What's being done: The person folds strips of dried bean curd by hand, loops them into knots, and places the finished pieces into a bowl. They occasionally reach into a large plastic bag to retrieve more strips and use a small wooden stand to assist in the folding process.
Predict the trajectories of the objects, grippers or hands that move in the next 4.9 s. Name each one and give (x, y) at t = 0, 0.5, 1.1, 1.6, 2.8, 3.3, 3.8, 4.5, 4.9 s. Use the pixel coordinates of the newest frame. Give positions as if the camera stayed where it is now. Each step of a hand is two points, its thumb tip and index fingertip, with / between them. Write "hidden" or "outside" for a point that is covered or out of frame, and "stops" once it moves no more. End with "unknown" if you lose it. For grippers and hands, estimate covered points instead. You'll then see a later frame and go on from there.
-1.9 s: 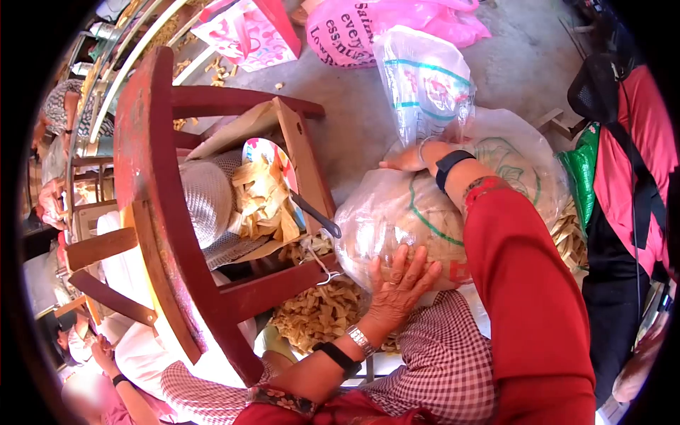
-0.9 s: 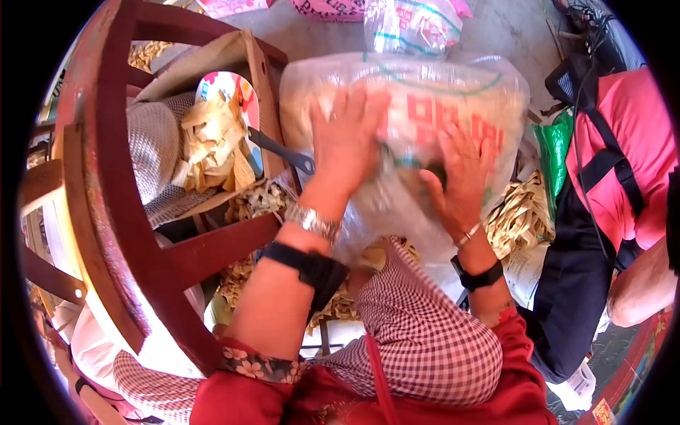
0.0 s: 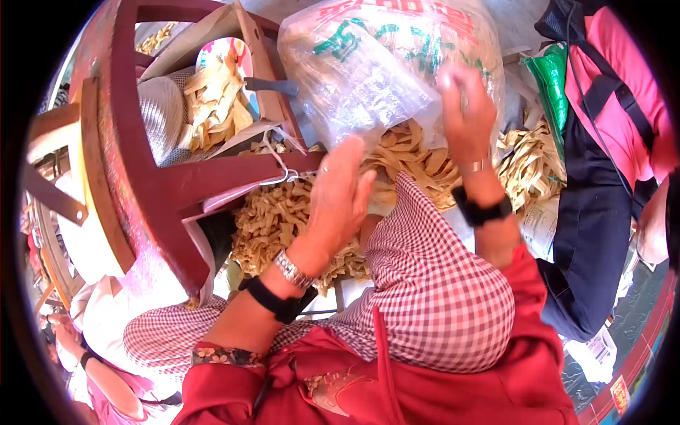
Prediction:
long dried bean curd strip: hidden hidden (396, 142) outside outside outside (214, 410) (194, 411) (191, 402)
left hand: (370, 176)/(364, 143) (339, 241)/(340, 220) (317, 265)/(318, 240) (316, 345)/(335, 319) outside (190, 420)/(196, 406) (161, 371)/(174, 360) (155, 374)/(149, 354) (151, 360)/(163, 356)
right hand: (445, 79)/(445, 71) (408, 163)/(412, 156) (396, 158)/(394, 155) unknown

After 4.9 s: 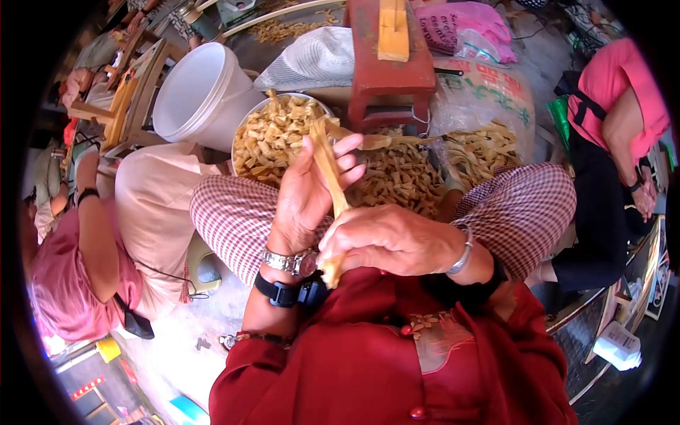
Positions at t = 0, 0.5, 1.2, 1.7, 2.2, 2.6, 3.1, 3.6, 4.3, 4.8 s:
long dried bean curd strip: (333, 181) (361, 154) (380, 191) (376, 85) (388, 58) (391, 79) (395, 99) (390, 93) (378, 71) (420, 75)
left hand: (303, 136)/(336, 131) (327, 166)/(320, 185) (374, 176)/(374, 167) (374, 50)/(386, 36) (410, 58)/(393, 23) (371, 41)/(397, 49) (380, 47)/(425, 73) (375, 48)/(423, 74) (298, 21)/(342, 30) (381, 46)/(413, 78)
right hand: (344, 268)/(344, 259) (396, 155)/(374, 169) (369, 146)/(370, 172) (395, 44)/(373, 67) (401, 30)/(391, 63) (397, 31)/(393, 46) (447, 57)/(434, 95) (429, 85)/(429, 105) (458, 102)/(450, 114) (410, 84)/(390, 83)

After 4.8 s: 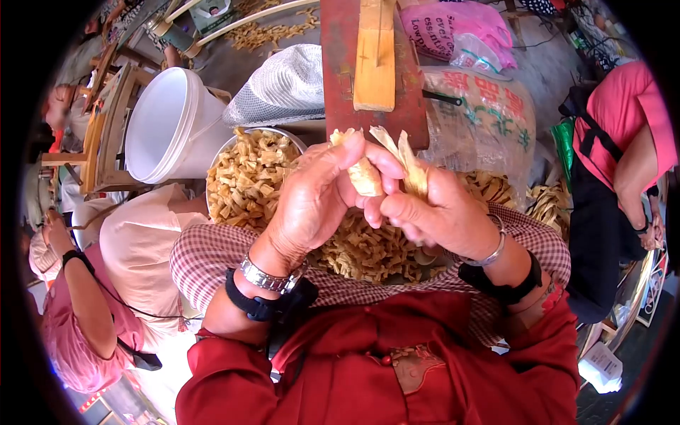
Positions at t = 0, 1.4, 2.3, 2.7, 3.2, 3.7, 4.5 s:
long dried bean curd strip: (404, 170) (392, 114) (393, 30) (430, 51) (470, 78) (459, 76) (471, 58)
bean curd knot: hidden hidden hidden (334, 79) (383, 224) hidden hidden
left hand: (350, 130)/(394, 172) (360, 92)/(368, 94) (359, 13)/(361, 18) (349, 69)/(352, 87) (389, 237)/(382, 220) (367, 122)/(355, 104) (376, 26)/(381, 9)
right hand: (389, 190)/(364, 173) (403, 130)/(407, 145) (409, 30)/(416, 36) (415, 49)/(412, 64) (471, 37)/(462, 40) (460, 28)/(447, 40) (462, 34)/(457, 17)

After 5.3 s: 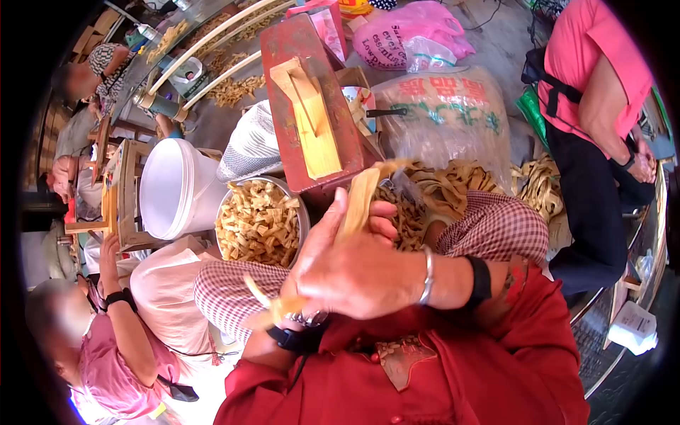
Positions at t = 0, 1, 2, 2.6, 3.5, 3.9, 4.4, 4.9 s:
long dried bean curd strip: (358, 202) (340, 272) (330, 264) (326, 275) (323, 265) (305, 271) (327, 279) (332, 275)
left hand: (342, 191)/(386, 211) (340, 265)/(320, 257) (340, 262)/(324, 218) (300, 269)/(329, 241) (253, 254)/(287, 259) (259, 251)/(302, 262) (274, 258)/(322, 245) (323, 264)/(321, 261)
right hand: (310, 308)/(318, 287) (321, 264)/(326, 252) (338, 260)/(331, 244) (328, 273)/(338, 227) (355, 270)/(371, 263) (315, 279)/(325, 284) (349, 289)/(363, 289) (338, 285)/(344, 276)

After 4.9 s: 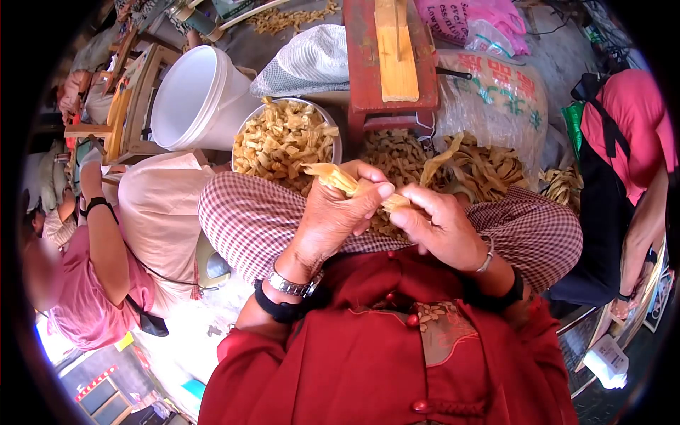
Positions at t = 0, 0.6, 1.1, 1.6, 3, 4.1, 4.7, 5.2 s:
long dried bean curd strip: (391, 201) (404, 95) (401, 22) (456, 59) (432, 49) (472, 78) (437, 201) (434, 219)
left hand: (385, 185)/(382, 182) (382, 67)/(382, 73) (374, 7)/(373, 11) (392, 57)/(375, 78) (371, 35)/(370, 37) (409, 171)/(409, 174) (432, 160)/(448, 192) (416, 222)/(414, 238)
right hand: (399, 212)/(398, 207) (432, 107)/(430, 126) (434, 25)/(442, 36) (434, 68)/(440, 52) (429, 48)/(432, 38) (495, 55)/(475, 50) (363, 275)/(366, 269) (350, 359)/(340, 350)

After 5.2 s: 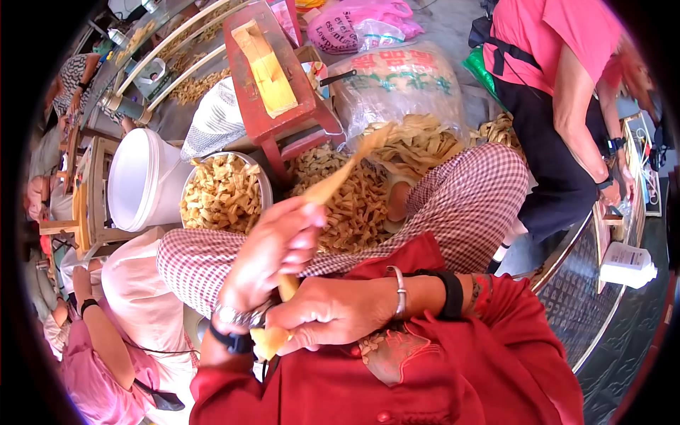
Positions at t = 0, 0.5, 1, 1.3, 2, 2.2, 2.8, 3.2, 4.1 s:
long dried bean curd strip: (319, 195) (289, 254) (286, 258) (307, 240) (308, 239) (304, 246) (304, 219) (302, 232) (259, 151)
left hand: (313, 208)/(318, 223) (282, 263)/(275, 256) (271, 236)/(279, 212) (298, 238)/(291, 198) (280, 214)/(312, 210) (274, 214)/(313, 222) (243, 201)/(281, 209) (283, 212)/(294, 220) (228, 149)/(229, 143)
right hand: (286, 350)/(280, 346) (275, 210)/(278, 218) (286, 239)/(292, 229) (300, 208)/(300, 217) (322, 182)/(312, 192) (326, 184)/(319, 208) (356, 206)/(355, 212) (324, 224)/(325, 221) (288, 143)/(304, 154)

